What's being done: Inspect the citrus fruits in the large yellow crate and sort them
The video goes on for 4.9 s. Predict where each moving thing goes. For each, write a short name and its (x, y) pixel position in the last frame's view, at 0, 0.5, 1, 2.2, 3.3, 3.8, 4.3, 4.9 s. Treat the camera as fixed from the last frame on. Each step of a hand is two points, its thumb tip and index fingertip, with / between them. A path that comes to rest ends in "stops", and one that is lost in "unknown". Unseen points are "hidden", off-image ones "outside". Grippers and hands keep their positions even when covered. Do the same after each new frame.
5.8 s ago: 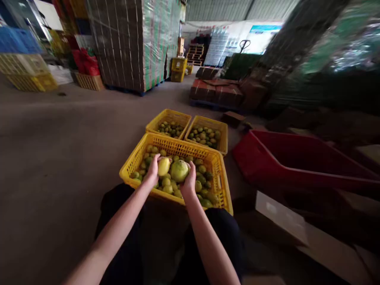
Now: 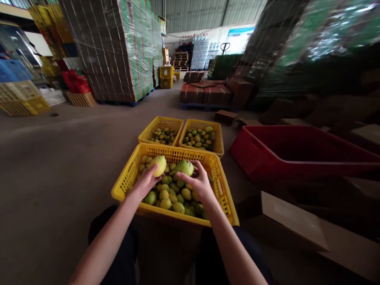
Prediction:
green citrus fruit: (184, 169) (174, 166) (170, 165) (180, 166) (175, 171) (170, 173) (165, 169) (166, 162)
left hand: (160, 161)/(163, 162) (162, 175)/(158, 156) (157, 168)/(155, 159) (146, 155)/(150, 153) (154, 156)/(156, 158) (152, 159)/(154, 159) (146, 159)/(150, 155) (155, 156)/(161, 158)
right hand: (176, 175)/(186, 166) (165, 174)/(179, 160) (161, 174)/(173, 159) (184, 157)/(179, 159) (177, 158)/(175, 159) (174, 161)/(169, 162) (170, 162)/(168, 160) (150, 177)/(159, 162)

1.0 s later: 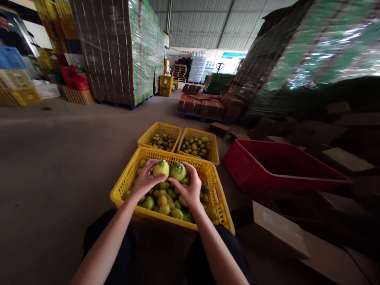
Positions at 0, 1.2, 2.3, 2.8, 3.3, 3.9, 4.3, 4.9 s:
yellow-green citrus fruit: (161, 169) (157, 168) (165, 175) (161, 176) (156, 171) (166, 176) (163, 182) (177, 178)
green citrus fruit: (178, 171) (185, 172) (180, 177) (176, 179) (170, 174) (172, 168) (168, 170) (160, 175)
left hand: (166, 173)/(163, 164) (152, 159)/(157, 158) (161, 161)/(163, 163) (158, 164)/(161, 164) (151, 163)/(155, 159) (162, 161)/(168, 163) unknown
right hand: (169, 179)/(181, 165) (189, 163)/(184, 165) (183, 164)/(180, 166) (181, 167)/(175, 168) (176, 168)/(173, 166) (157, 181)/(165, 167) (155, 190)/(163, 172) (164, 186)/(171, 169)

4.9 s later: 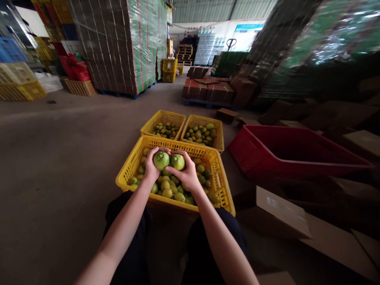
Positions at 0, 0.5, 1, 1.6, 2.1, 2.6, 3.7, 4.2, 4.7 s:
yellow-green citrus fruit: (178, 162) (174, 163) (183, 161) (182, 161) (175, 151) (169, 142) hidden hidden hidden
green citrus fruit: (161, 160) (160, 158) (162, 158) (165, 158) (153, 157) (133, 155) hidden hidden hidden
left hand: (157, 147)/(163, 150) (154, 147)/(161, 145) (159, 149)/(164, 144) (157, 149)/(161, 141) (147, 152)/(150, 143) (127, 153)/(128, 146) unknown
right hand: (165, 170)/(172, 155) (174, 156)/(172, 155) (187, 151)/(185, 150) (188, 154)/(189, 151) unknown

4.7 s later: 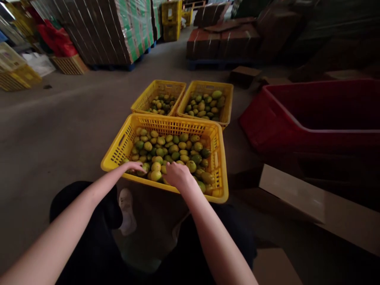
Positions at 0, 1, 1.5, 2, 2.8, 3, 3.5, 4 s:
oblong yellow-green citrus fruit: hidden (174, 145) (179, 144) (163, 141) (165, 138) (160, 136) (155, 133) (148, 137)
round yellowish citrus fruit: hidden hidden hidden (146, 136) (138, 141) (140, 141) (137, 138) (128, 138)
right hand: (165, 172)/(167, 167) (161, 147)/(172, 139) (173, 138)/(180, 136) (155, 148)/(168, 129) (159, 142)/(166, 136) (155, 140)/(160, 136) (143, 141)/(155, 130) (137, 145)/(147, 132)

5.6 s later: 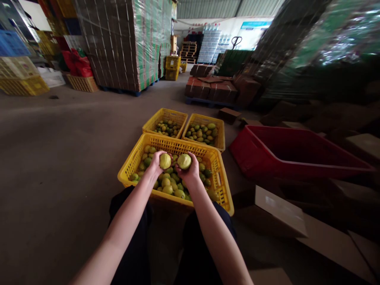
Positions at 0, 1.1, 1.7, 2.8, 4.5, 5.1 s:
oblong yellow-green citrus fruit: (184, 162) hidden (172, 166) (175, 169) (180, 167) (202, 165)
round yellowish citrus fruit: (165, 161) (146, 154) (158, 158) (163, 169) (170, 155) (169, 161)
left hand: (166, 152)/(168, 150) (140, 151)/(142, 147) (157, 150)/(161, 152) (164, 159)/(164, 162) (166, 147)/(175, 153) (164, 154)/(176, 160)

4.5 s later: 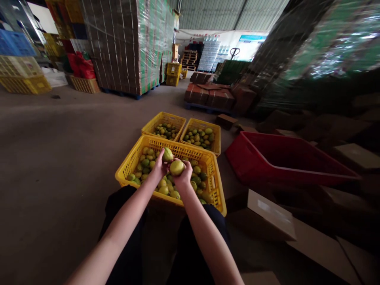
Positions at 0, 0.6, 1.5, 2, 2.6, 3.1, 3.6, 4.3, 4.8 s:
oblong yellow-green citrus fruit: (177, 167) (198, 166) (186, 162) (173, 160) (172, 165) (173, 164) (178, 164) (185, 158) (179, 160)
round yellowish citrus fruit: (167, 155) (166, 161) (170, 161) (161, 157) (160, 159) (161, 158) (166, 158) (162, 151) (155, 155)
left hand: (164, 148)/(173, 153) (161, 154)/(173, 161) (165, 152)/(175, 158) (156, 149)/(162, 152) (157, 150)/(161, 154) (157, 149)/(163, 153) (162, 149)/(168, 153) (157, 143)/(164, 147) (148, 141)/(159, 149)
right hand: (182, 160)/(178, 158) (199, 160)/(196, 158) (194, 153)/(188, 158) (165, 164)/(171, 160) (164, 167)/(171, 165) (166, 167)/(172, 166) (170, 167)/(175, 165) (179, 158)/(185, 152) (185, 152)/(178, 153)

